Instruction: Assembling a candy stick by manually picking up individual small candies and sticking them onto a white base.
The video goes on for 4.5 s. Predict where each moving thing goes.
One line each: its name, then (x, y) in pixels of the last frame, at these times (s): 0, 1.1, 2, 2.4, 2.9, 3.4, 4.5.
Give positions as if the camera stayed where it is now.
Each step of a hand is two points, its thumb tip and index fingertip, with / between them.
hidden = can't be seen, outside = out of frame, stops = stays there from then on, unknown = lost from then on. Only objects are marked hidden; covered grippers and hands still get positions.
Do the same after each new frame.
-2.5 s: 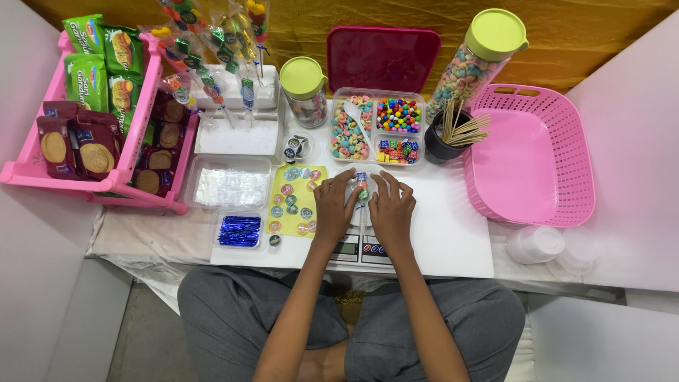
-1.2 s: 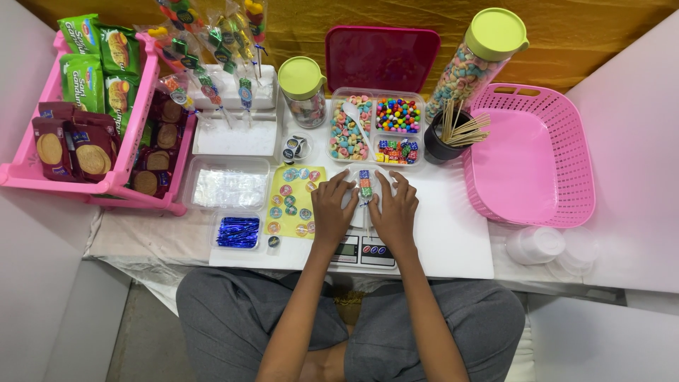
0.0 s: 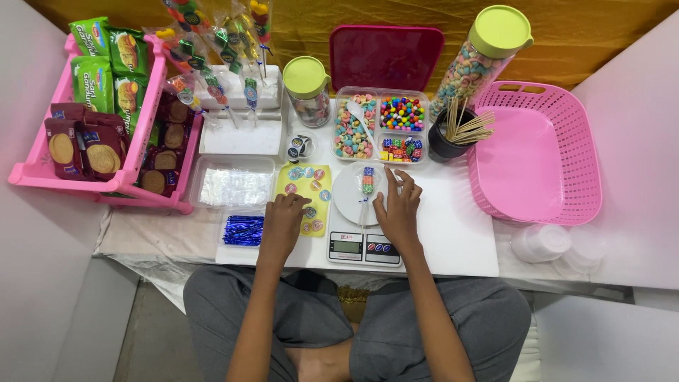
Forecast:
left hand: (304, 209)/(311, 203) (344, 190)/(349, 188) (368, 180)/(363, 172) (369, 173)/(368, 171) (368, 176)/(367, 172) (368, 177)/(369, 174) (376, 185)/(365, 165)
right hand: (380, 194)/(385, 166) (372, 188)/(377, 167) (380, 186)/(379, 183) (379, 181)/(378, 177) (376, 180)/(376, 174) stops

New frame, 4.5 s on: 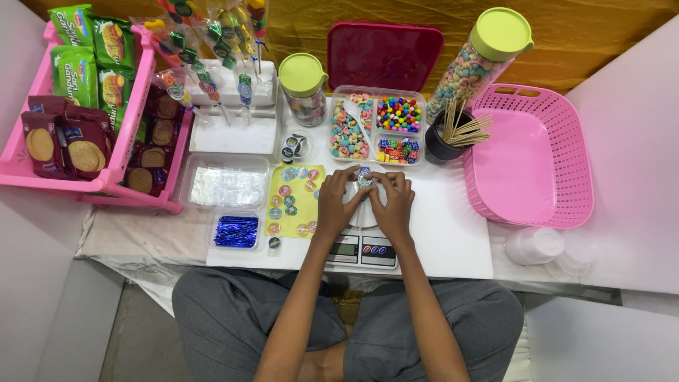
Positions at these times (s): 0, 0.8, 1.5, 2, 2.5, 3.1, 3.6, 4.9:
wrapped candy stick: (364, 184) (363, 185) (364, 183) (363, 183) (363, 183) (364, 185) (364, 184) (348, 191)
round green sticker: (364, 181) (363, 184) (364, 182) (363, 182) (363, 182) (364, 185) (364, 184) (349, 188)
left hand: (371, 187)/(359, 167) (369, 187)/(356, 165) (370, 186)/(361, 180) (370, 185)/(358, 174) (369, 188)/(359, 182) (373, 194)/(356, 167) (370, 192)/(356, 160) (345, 187)/(322, 159)
right hand: (373, 186)/(366, 179) (375, 188)/(360, 178) (376, 188)/(369, 183) (377, 187)/(369, 180) (376, 188)/(368, 184) (377, 183)/(377, 169) (374, 181)/(378, 162) (340, 212)/(348, 188)

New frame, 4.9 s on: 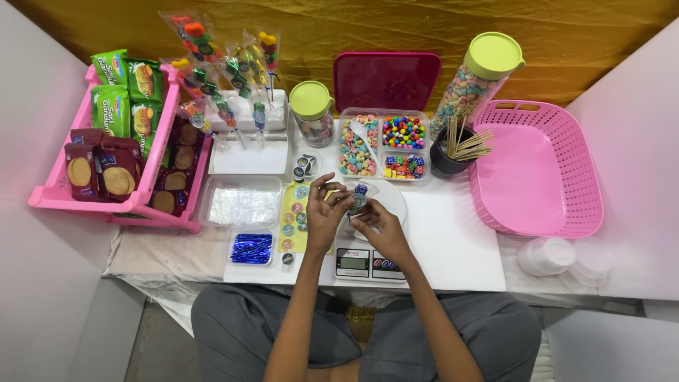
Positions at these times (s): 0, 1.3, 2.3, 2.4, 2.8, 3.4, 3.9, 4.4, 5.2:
wrapped candy stick: (358, 203) (225, 123) (220, 126) (220, 124) (222, 127) (221, 128) (218, 124) stops
round green sticker: (359, 201) (222, 119) (217, 122) stops
left hand: (354, 199)/(332, 174) (259, 173)/(252, 164) (261, 179)/(253, 166) (261, 178)/(252, 166) (261, 176)/(255, 168) (262, 176)/(257, 169) (260, 176)/(256, 168) (262, 173)/(256, 167) (242, 150)/(237, 148)
right hand: (351, 224)/(358, 201) (239, 146)/(237, 136) (234, 144)/(230, 137) (234, 144)/(231, 138) (235, 146)/(231, 140) (237, 148)/(232, 141) (237, 147)/(231, 134) (258, 158)/(251, 148) (333, 209)/(328, 197)

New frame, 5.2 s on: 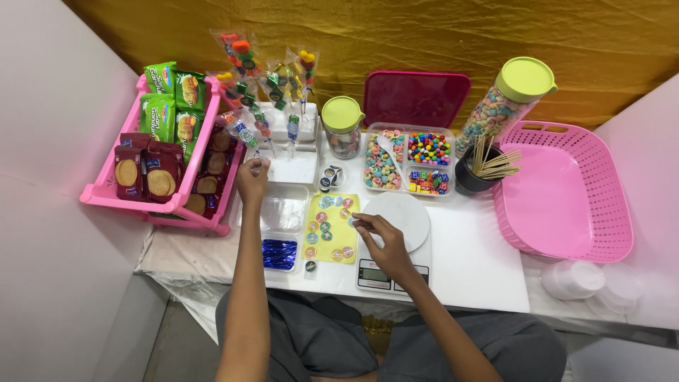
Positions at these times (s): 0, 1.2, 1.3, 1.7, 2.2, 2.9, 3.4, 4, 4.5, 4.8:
left hand: (269, 164)/(264, 162) (259, 157)/(256, 157) (259, 156)/(255, 157) (258, 156)/(255, 155) (261, 157)/(258, 156) (260, 159)/(256, 162) (262, 158)/(259, 159) (263, 161)/(257, 158) (263, 162)/(252, 157) (265, 176)/(251, 168)
right hand: (359, 228)/(354, 215) (298, 187)/(295, 180) (299, 187)/(295, 180) (299, 188)/(295, 179) stops

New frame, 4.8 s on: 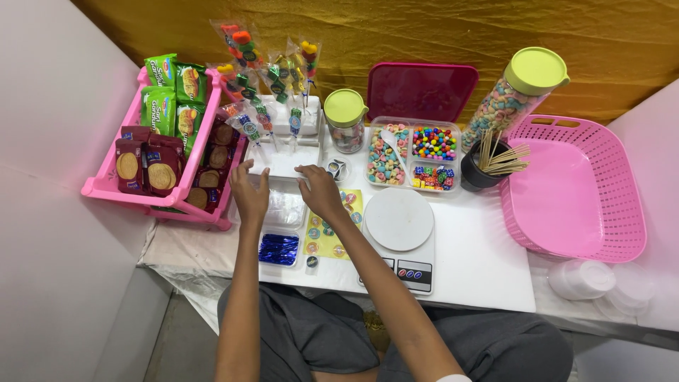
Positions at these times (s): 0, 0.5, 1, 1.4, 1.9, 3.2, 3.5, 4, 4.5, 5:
wooden skewer: hidden hidden hidden hidden hidden hidden hidden (507, 168) (524, 171) (547, 174)
left hand: (268, 171)/(254, 163) (280, 232)/(280, 223) (396, 250)/(401, 241) (429, 215)/(429, 206) (424, 211)/(425, 207) (423, 212)/(424, 208) stops
right hand: (300, 180)/(296, 170) (346, 204)/(338, 194) (472, 188)/(471, 178) (527, 186)/(537, 167) (483, 172)/(489, 171) (478, 172)/(502, 153) (490, 172)/(520, 155) (524, 173)/(526, 170) (547, 173)/(572, 164) (568, 175)/(588, 167)

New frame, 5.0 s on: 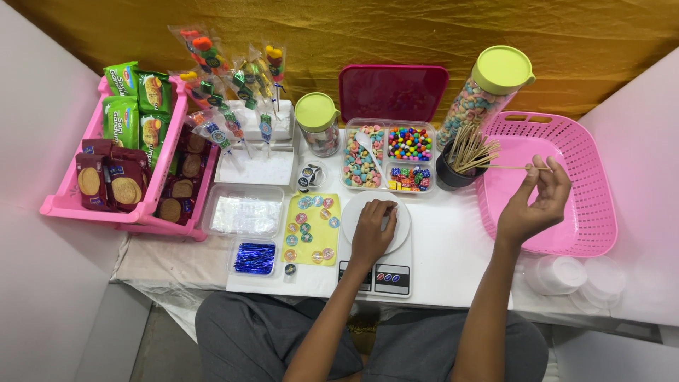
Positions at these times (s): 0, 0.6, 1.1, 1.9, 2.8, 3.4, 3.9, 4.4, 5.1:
wooden skewer: (513, 168) (460, 175) (388, 217) (395, 214) (391, 216) (393, 211) (399, 207) (401, 207) (381, 211)
left hand: (394, 213)/(394, 207) (391, 204)/(390, 199) (388, 205)/(395, 207) (389, 182)/(390, 177) (388, 183)/(394, 178) (397, 175)/(403, 171) (397, 172)/(402, 174) (401, 166)/(406, 160) (368, 182)/(372, 174)
right hand: (534, 168)/(551, 160) (471, 181)/(480, 186) (391, 252)/(392, 231) (390, 248)/(390, 232) (389, 250)/(389, 233) (390, 247)/(390, 231) (391, 245)/(392, 230) (393, 244)/(393, 230) (386, 253)/(384, 239)

